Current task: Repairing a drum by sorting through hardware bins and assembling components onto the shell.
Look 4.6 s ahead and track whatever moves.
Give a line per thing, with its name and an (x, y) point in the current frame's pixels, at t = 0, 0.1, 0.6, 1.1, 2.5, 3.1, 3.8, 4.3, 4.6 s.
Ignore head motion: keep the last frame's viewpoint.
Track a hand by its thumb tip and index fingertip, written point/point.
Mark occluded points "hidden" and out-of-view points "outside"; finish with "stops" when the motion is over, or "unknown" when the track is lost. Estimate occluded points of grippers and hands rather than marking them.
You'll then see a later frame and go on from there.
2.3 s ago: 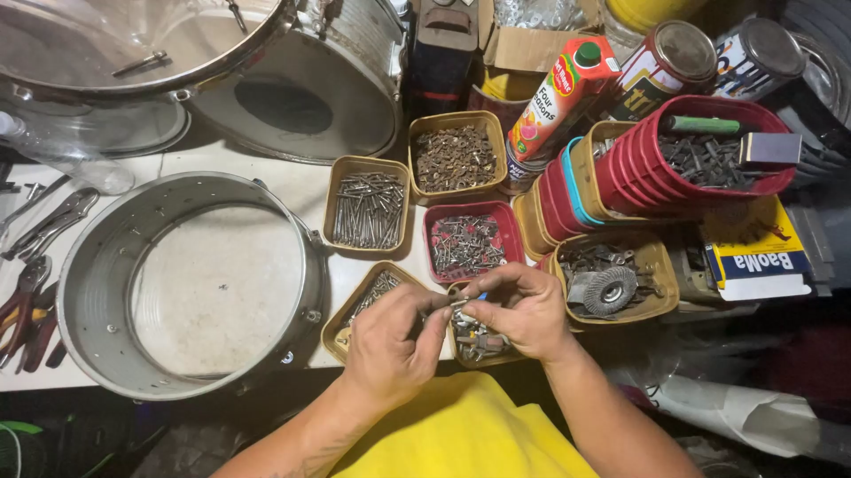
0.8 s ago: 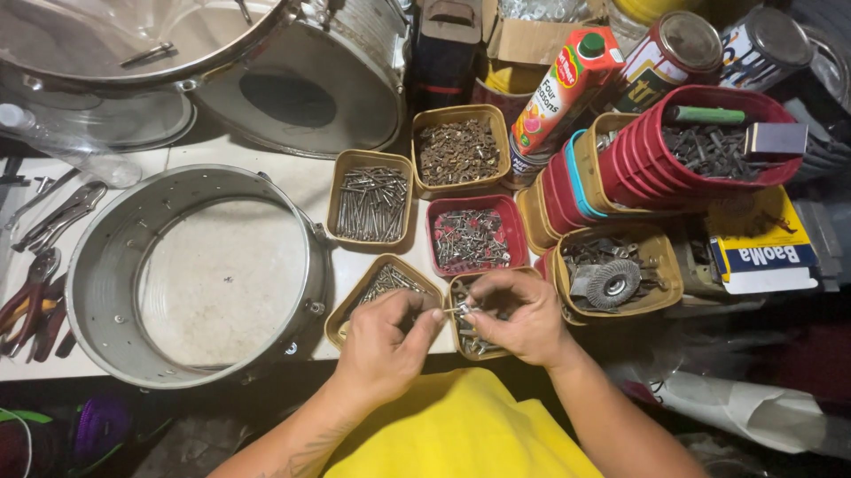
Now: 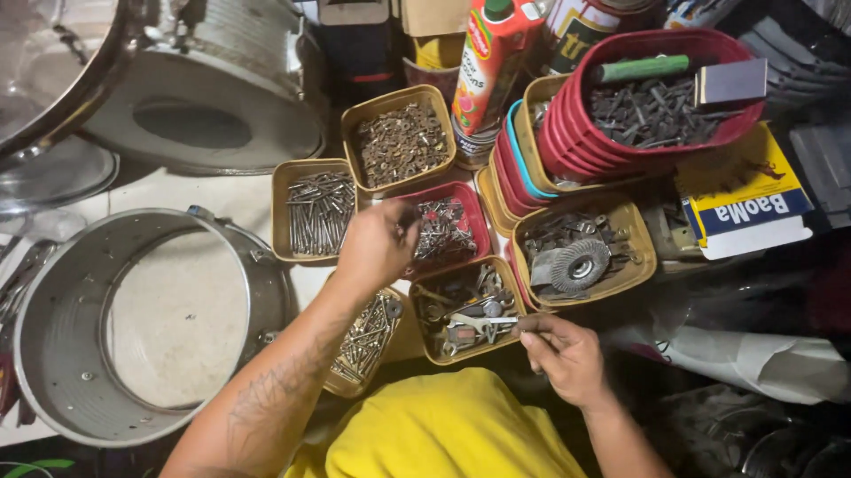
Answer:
small silver screw: (516, 332) (520, 328) (532, 330) (526, 328) (426, 249) (413, 257) (396, 255) (349, 245) (368, 248)
left hand: (412, 223)/(420, 223) (425, 206)/(430, 210) (416, 210)/(421, 213) (417, 226)/(426, 196) (427, 259)/(421, 240) (414, 278)/(411, 267) (398, 267)/(394, 260) (345, 254)/(344, 247) (362, 259)/(362, 256)
right hand: (526, 335)/(518, 329) (530, 333)/(522, 326) (543, 338)/(537, 329) (533, 334)/(528, 330) (430, 246)/(428, 239) (416, 257)/(416, 249) (397, 247)/(401, 238) (431, 215)/(429, 209) (437, 221)/(440, 207)

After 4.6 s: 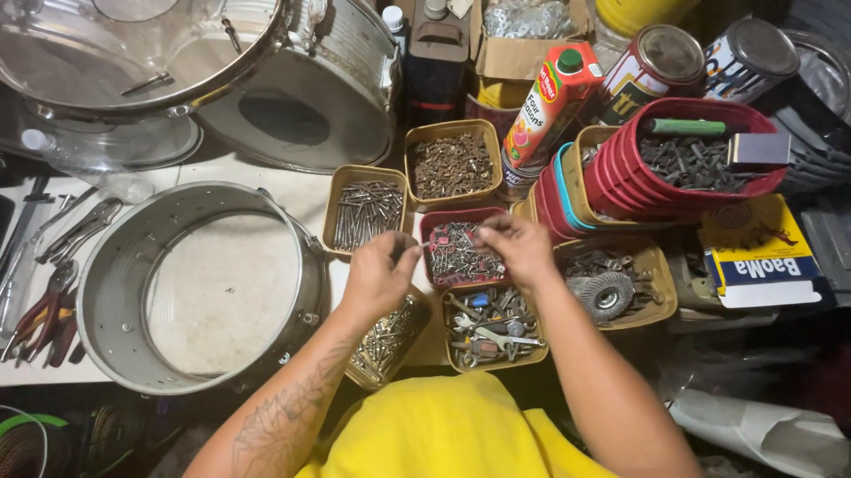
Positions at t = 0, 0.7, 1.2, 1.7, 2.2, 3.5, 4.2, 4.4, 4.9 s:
small silver screw: (424, 246) (458, 272) (454, 277) (456, 278) (456, 281) (443, 341) (442, 329) stops
left hand: (418, 254)/(416, 253) (449, 279)/(450, 274) (448, 284)/(448, 281) (453, 289)/(453, 286) (451, 287)/(452, 286) (436, 343)/(440, 353) (440, 335)/(428, 348) (431, 335)/(419, 355) (439, 337)/(436, 340)
right hand: (484, 234)/(487, 223) (468, 274)/(473, 250) (461, 278)/(464, 260) (467, 266)/(465, 257) (470, 262)/(461, 290) (449, 338)/(445, 335) (448, 324)/(447, 336) (446, 336)/(447, 330) (455, 315)/(459, 347)

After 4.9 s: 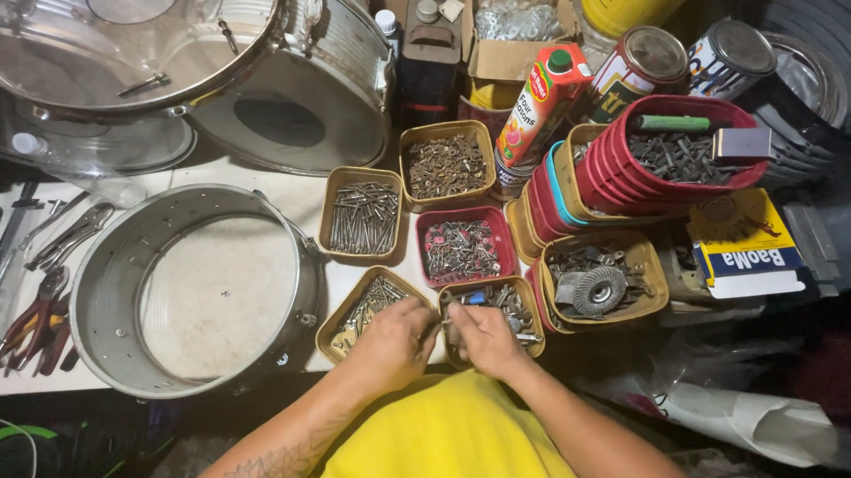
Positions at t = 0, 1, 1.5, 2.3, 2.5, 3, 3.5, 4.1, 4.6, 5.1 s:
small silver screw: (444, 320) (439, 323) (444, 325) (450, 342) (446, 347) (442, 339) (452, 335) (458, 337) (468, 333) (470, 337)
left hand: (437, 329)/(435, 332) (429, 329)/(431, 330) (439, 336)/(439, 331) (443, 354)/(443, 342) (434, 354)/(440, 339) (430, 333)/(409, 364) (448, 337)/(441, 337) (439, 323)/(438, 344) (454, 337)/(466, 331) (467, 333)/(467, 330)
right hand: (452, 308)/(457, 340) (447, 322)/(442, 319) (451, 317)/(455, 334) (460, 338)/(461, 353) (454, 341)/(453, 359) (455, 341)/(450, 354) (461, 330)/(457, 338) (452, 341)/(455, 337) (466, 338)/(464, 344) (473, 342)/(470, 345)

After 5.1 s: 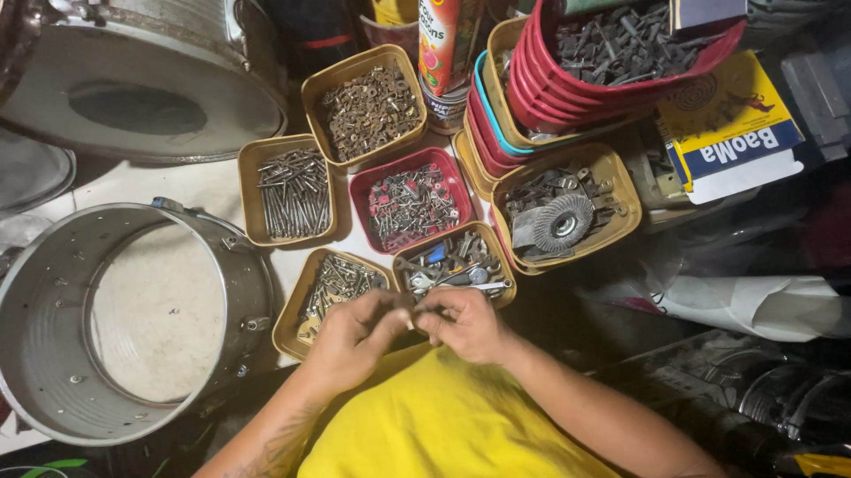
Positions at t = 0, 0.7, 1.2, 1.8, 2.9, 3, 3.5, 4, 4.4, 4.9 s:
small silver screw: (412, 316) (423, 309) (440, 300) (471, 293) (488, 300) (489, 300) (483, 301) (483, 298) (451, 290) (405, 322)
left hand: (404, 316)/(408, 309) (420, 302)/(413, 326) (401, 272)/(396, 286) (425, 243)/(420, 231) (431, 204)/(423, 213) (429, 203)/(424, 209) (416, 217)/(421, 217) (390, 207)/(390, 204) (421, 281)/(421, 273) (389, 336)/(378, 339)
right hand: (416, 321)/(415, 323) (427, 317)/(426, 312) (444, 305)/(440, 299) (475, 301)/(470, 294) (494, 305)/(491, 296) (493, 305)/(490, 297) (486, 306)/(484, 299) (487, 307)/(485, 299) (467, 287)/(470, 270) (421, 326)/(421, 307)

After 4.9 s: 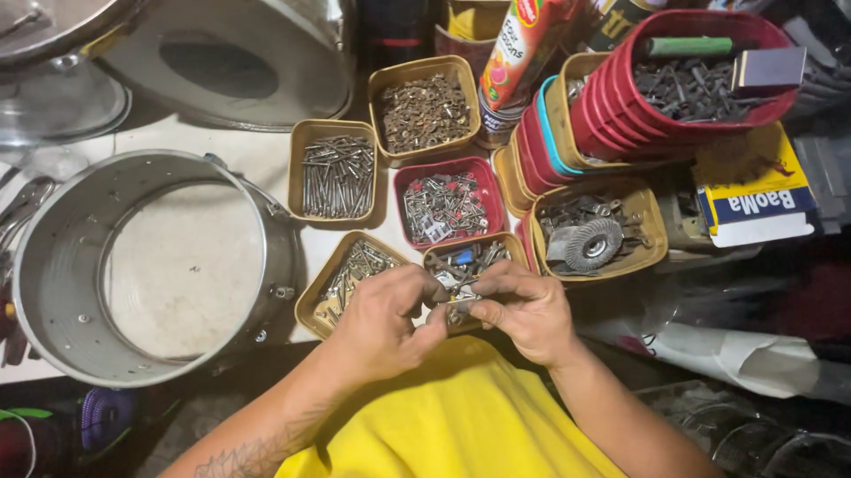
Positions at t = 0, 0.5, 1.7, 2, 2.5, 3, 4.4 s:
small silver screw: (461, 300) (439, 308) (413, 283) (372, 249) (284, 278) (248, 325) (265, 338)
left hand: (450, 308)/(440, 309) (425, 316)/(417, 314) (409, 292)/(405, 287) (355, 246)/(353, 252) (267, 277)/(279, 302) (240, 336)/(248, 348) (259, 347)/(259, 348)
right hand: (471, 308)/(473, 290) (446, 315)/(449, 297) (431, 259)/(435, 288) (387, 226)/(389, 271) (345, 279)/(341, 276) (336, 312)/(335, 298) (328, 310)/(340, 301)

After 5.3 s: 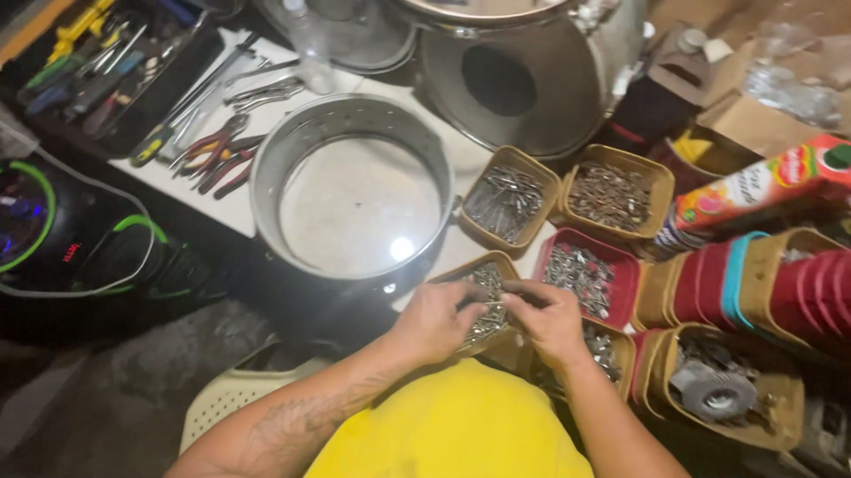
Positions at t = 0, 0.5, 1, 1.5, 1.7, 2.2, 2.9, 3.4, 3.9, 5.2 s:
small silver screw: (491, 303) (516, 299) (524, 297) (523, 304) (523, 316) (518, 322) (515, 316) (522, 317) (520, 316) (514, 299)
left hand: (486, 308)/(487, 300) (509, 302)/(511, 299) (515, 299)/(514, 298) (516, 312)/(511, 310) (519, 322)/(519, 320) (513, 330)/(513, 324) (511, 325)/(508, 324) (518, 324)/(510, 326) (522, 327)/(508, 328) (509, 293)/(500, 308)
right hand: (498, 300)/(503, 287) (518, 304)/(523, 287) (519, 302)/(527, 288) (527, 301)/(524, 300) (531, 303)/(522, 328) (529, 311)/(515, 324) (521, 317)/(511, 314) (533, 314)/(515, 312) (527, 307)/(509, 324) (520, 303)/(519, 309)

